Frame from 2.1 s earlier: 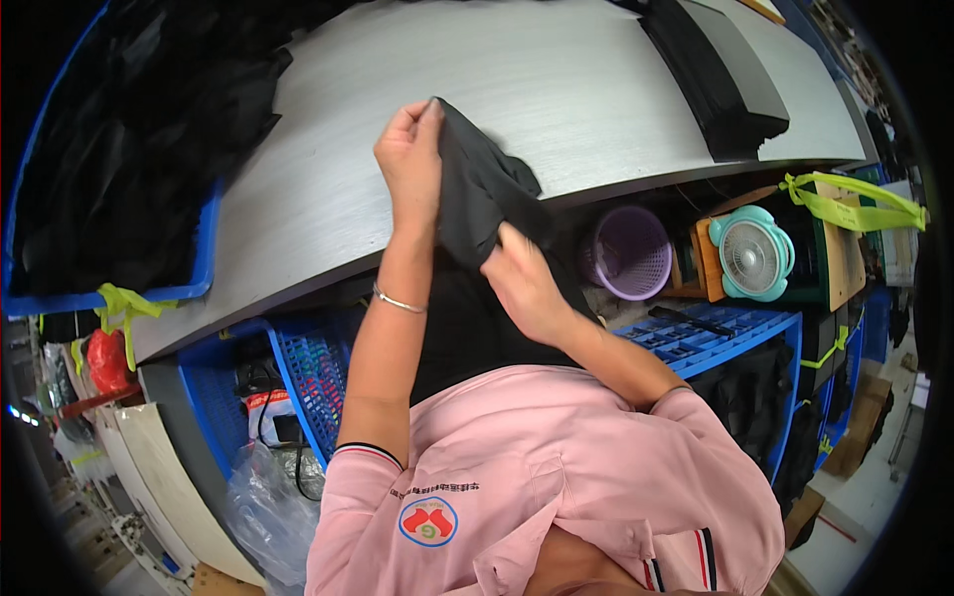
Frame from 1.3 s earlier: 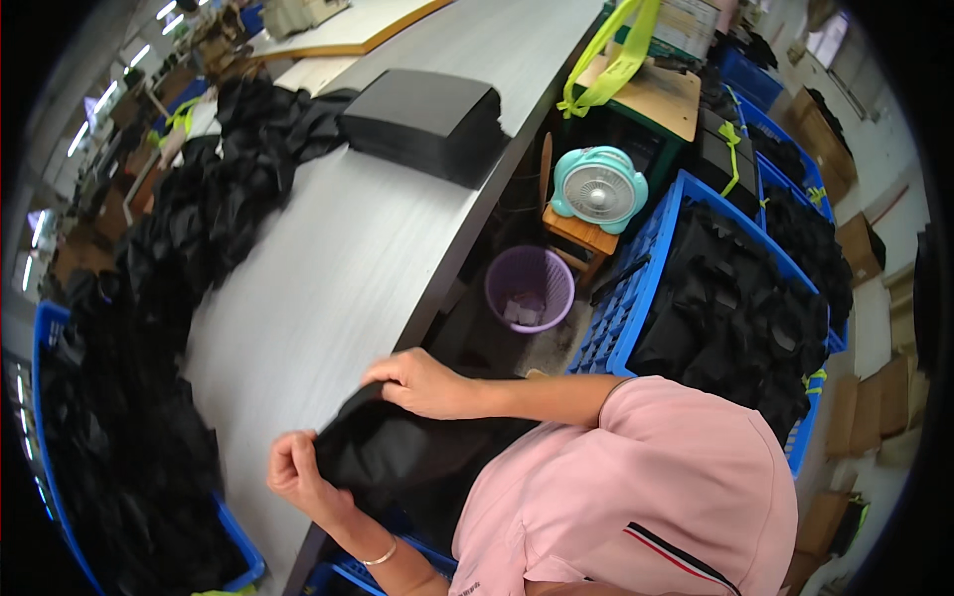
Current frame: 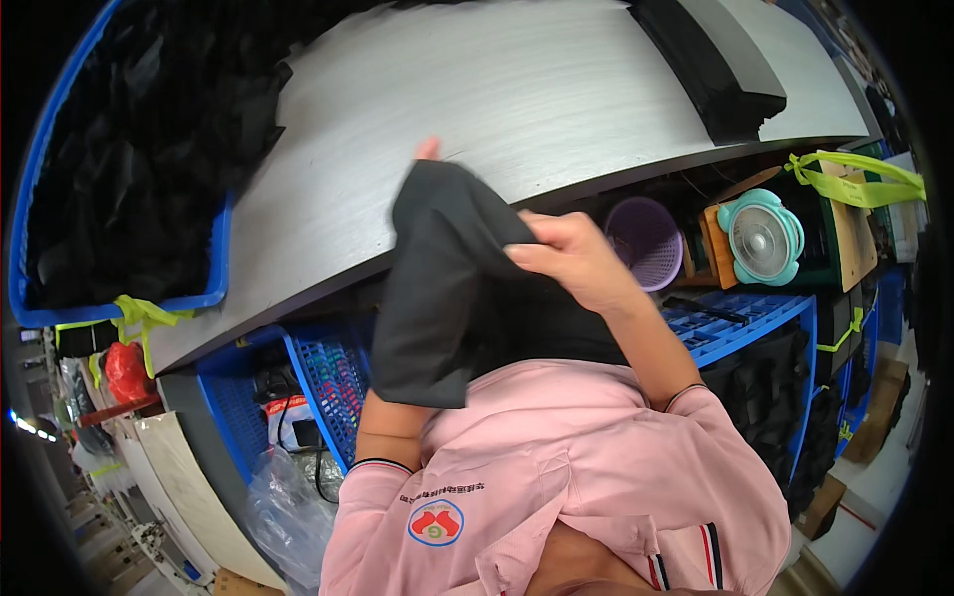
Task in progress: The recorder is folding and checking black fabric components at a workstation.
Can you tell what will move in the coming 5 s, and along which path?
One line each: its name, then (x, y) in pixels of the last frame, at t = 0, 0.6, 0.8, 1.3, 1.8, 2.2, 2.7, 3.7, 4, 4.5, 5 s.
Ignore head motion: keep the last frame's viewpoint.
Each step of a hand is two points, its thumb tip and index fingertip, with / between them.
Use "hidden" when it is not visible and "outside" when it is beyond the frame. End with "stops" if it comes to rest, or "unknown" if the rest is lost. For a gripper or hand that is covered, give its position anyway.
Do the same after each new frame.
black fabric sleeve with loop: (440, 283) (432, 236) (442, 235) (416, 152) (433, 127) (451, 105) (432, 107) (440, 102) (437, 99) stops
dark gray rectangular insert panel: (733, 45) (733, 45) (733, 45) (733, 45) (733, 45) (733, 45) (733, 45) (733, 45) (733, 45) (722, 31) (649, 71)
left hand: (432, 159)/(429, 143) (441, 236)/(456, 215) (451, 218)/(465, 199) (404, 197)/(416, 179) (371, 155)/(370, 139) (434, 136)/(452, 126) (485, 151)/(464, 122) (401, 159)/(359, 135) (387, 175)/(349, 140) (465, 202)/(458, 180) (538, 226)/(548, 209)
right hand: (520, 245)/(509, 240) (537, 159)/(538, 125) (502, 197)/(497, 146) (516, 94)/(508, 82) (513, 156)/(497, 154) (523, 154)/(524, 129) (488, 187)/(490, 170) (520, 132)/(538, 116) (536, 138)/(541, 94) (717, 56)/(737, 48) (655, 135)/(662, 135)

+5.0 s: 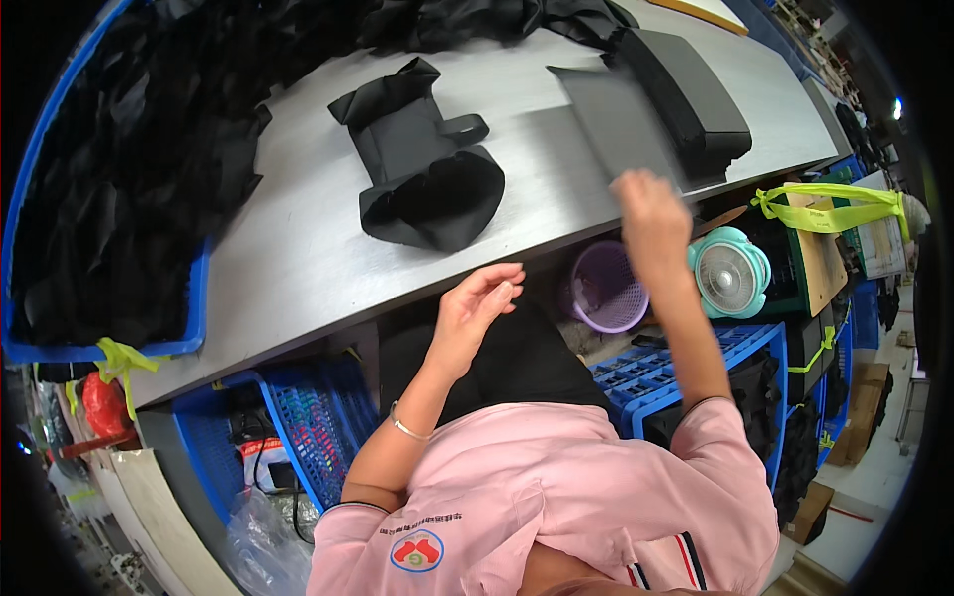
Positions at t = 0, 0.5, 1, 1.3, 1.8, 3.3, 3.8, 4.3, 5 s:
black fabric sleeve with loop: (414, 152) (414, 152) (414, 152) (410, 141) (499, 169) (477, 196) (476, 191) (472, 179) (456, 171)
dark gray rectangular insert panel: (619, 127) (548, 288) (502, 292) (486, 283) hidden hidden hidden hidden hidden
left hand: (506, 285)/(517, 267) (535, 279)/(582, 260) (450, 282)/(447, 259) (397, 227)/(401, 190) (454, 268)/(496, 243) (483, 297)/(489, 246) (479, 304)/(465, 250) (433, 295)/(438, 274) (450, 294)/(427, 279)
right hand: (622, 190)/(628, 189) (569, 344)/(571, 325) (545, 337)/(540, 302) (528, 309)/(527, 272) (470, 264)/(472, 260) (522, 210)/(504, 198) (516, 207)/(494, 200) (480, 252)/(475, 233) (457, 249)/(454, 239)

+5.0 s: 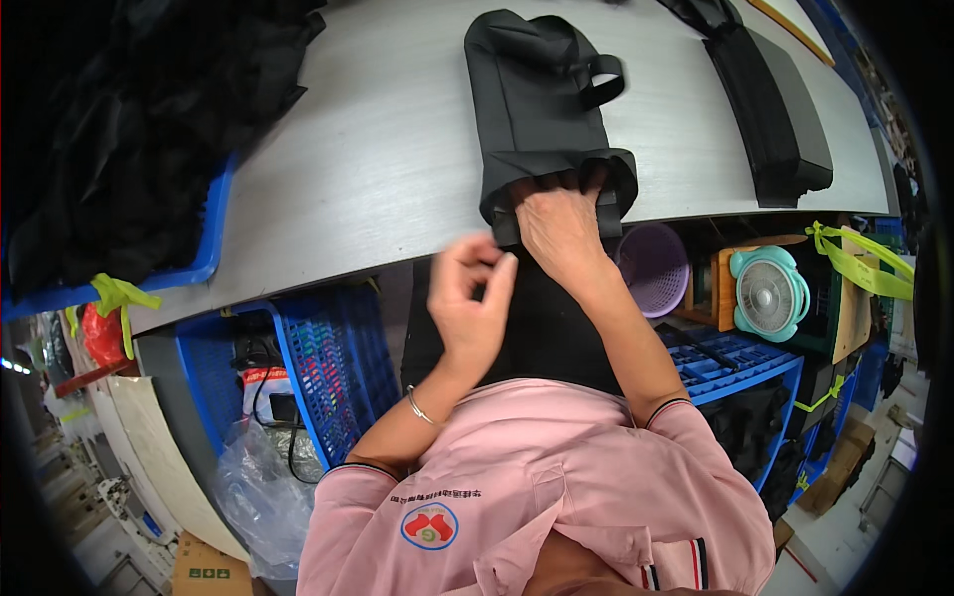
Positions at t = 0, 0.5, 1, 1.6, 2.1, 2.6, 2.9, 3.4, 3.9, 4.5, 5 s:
black fabric sleeve with loop: (540, 119) (528, 123) (526, 125) (524, 195) (558, 284) (551, 303) (571, 301) (716, 447) hidden hidden hidden
black fabric sleeve with loop: hidden hidden hidden hidden hidden hidden hidden hidden hidden (272, 65) (442, 101)
left hand: (509, 254)/(487, 233) (463, 219)/(451, 206) (604, 219)/(613, 216) (469, 180)/(487, 173) (497, 260)/(519, 243) (497, 274)/(488, 240) (515, 279)/(517, 249) (509, 294)/(512, 278) (519, 303)/(520, 290) (300, 110)/(286, 92) (469, 187)/(475, 175)
right hand: (522, 204)/(520, 192) (508, 203)/(506, 185) (512, 217)/(502, 191) (520, 303)/(508, 287) (603, 264)/(586, 245) (571, 281)/(572, 238) (596, 279)/(591, 259) (727, 460)/(733, 451) (638, 436)/(650, 454) (692, 417)/(696, 430) (582, 246)/(594, 212)

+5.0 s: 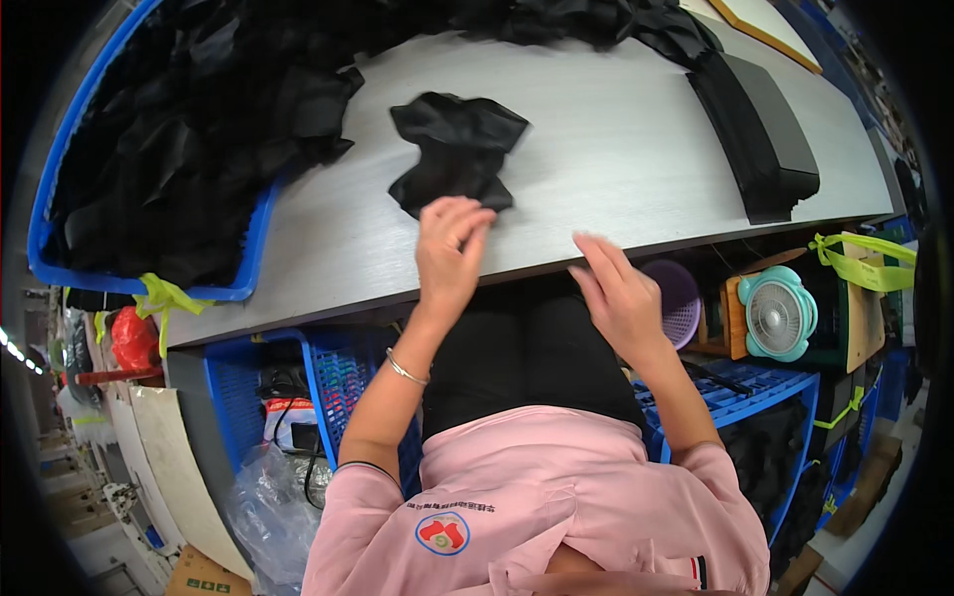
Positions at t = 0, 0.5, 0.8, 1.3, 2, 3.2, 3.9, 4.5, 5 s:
black fabric sleeve with loop: (455, 152) (516, 185) (522, 203) (563, 217) (610, 296) (467, 253) (553, 262) (584, 356) (504, 339)
left hand: (479, 227)/(484, 216) (503, 269)/(519, 264) (469, 266)/(442, 234) (577, 290)/(593, 272) (552, 228)/(554, 215) (419, 147)/(438, 157) (570, 282)/(570, 282) (544, 300)/(574, 304) (531, 235)/(562, 214)
right hand: (580, 274)/(587, 241) (578, 202)/(582, 184) (584, 226)/(581, 208) (550, 300)/(548, 280) (564, 206)/(593, 171) (514, 354)/(498, 313) (591, 261)/(602, 214) (559, 260)/(549, 271) (481, 357)/(475, 364)

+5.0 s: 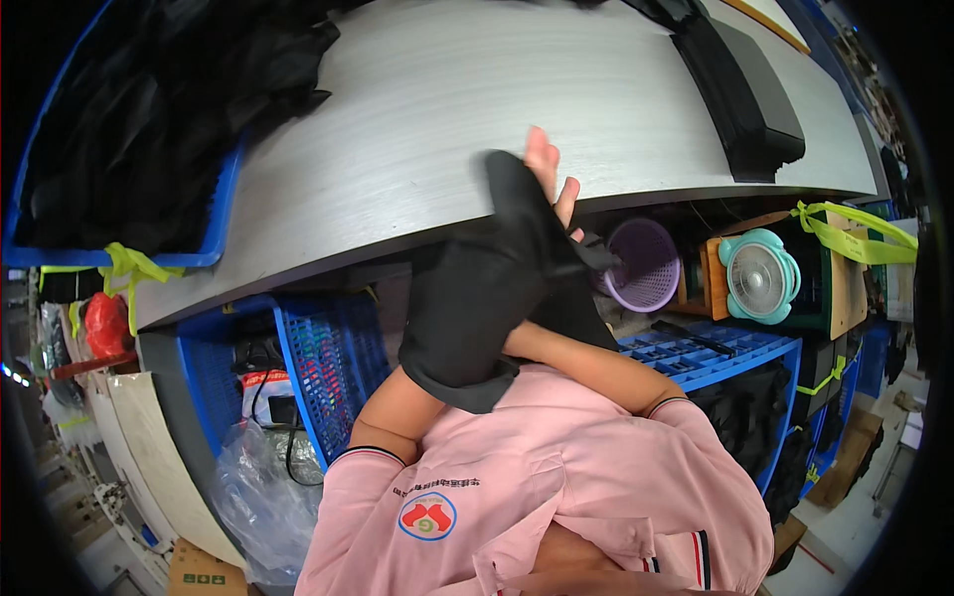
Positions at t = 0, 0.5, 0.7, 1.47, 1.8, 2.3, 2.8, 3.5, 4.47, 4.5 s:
black fabric sleeve with loop: (484, 291) (437, 298) (436, 300) (454, 265) (458, 265) (444, 216) (490, 96) (510, 85) (477, 177) (470, 170)
left hand: (513, 174)/(544, 158) (492, 222)/(462, 162) (476, 230)/(442, 173) (477, 264)/(468, 226) (479, 270)/(484, 241) (397, 216)/(408, 207) (406, 174)/(402, 154) (495, 109)/(497, 99) (485, 159)/(494, 120) (500, 178)/(511, 133)
right hand: (460, 313)/(453, 321) (506, 269)/(512, 260) (538, 278)/(530, 281) (544, 203)/(565, 153) (541, 221)/(552, 176) (568, 220)/(578, 224) (584, 113)/(581, 105) (519, 140)/(527, 132) (540, 236)/(523, 219) (534, 250)/(522, 232)

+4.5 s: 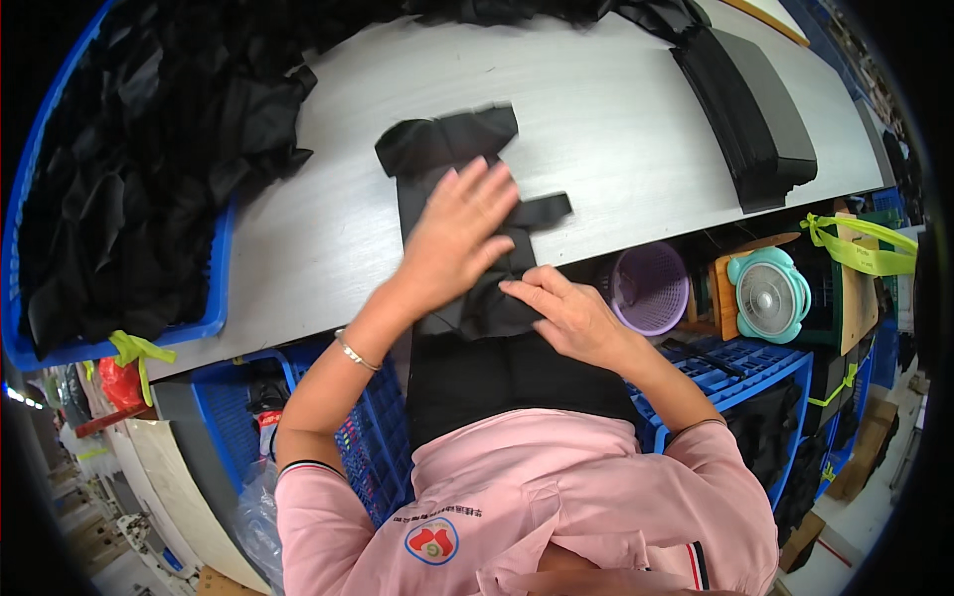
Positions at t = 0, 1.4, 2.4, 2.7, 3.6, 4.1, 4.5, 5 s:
black fabric sleeve with loop: (462, 231) (475, 226) (459, 139) (459, 139) (459, 139) (453, 133) (440, 135) (467, 128)
dark gray rectangular insert panel: (769, 94) (769, 94) (765, 81) (651, 193) (528, 306) (535, 293) (552, 285) (539, 250)
left hand: (494, 240)/(503, 189) (518, 261)/(533, 209) (466, 116)/(457, 92) (564, 277)/(577, 254) (553, 308)/(566, 291) (443, 208)/(432, 190) (419, 215)/(416, 192) (472, 255)/(506, 214)
right hand: (533, 312)/(519, 296) (542, 166)/(496, 122) (766, 120)/(766, 102) (655, 268)/(656, 235) (570, 364)/(584, 324) (576, 339)/(568, 306) (583, 323)/(588, 288) (589, 309)/(574, 263)

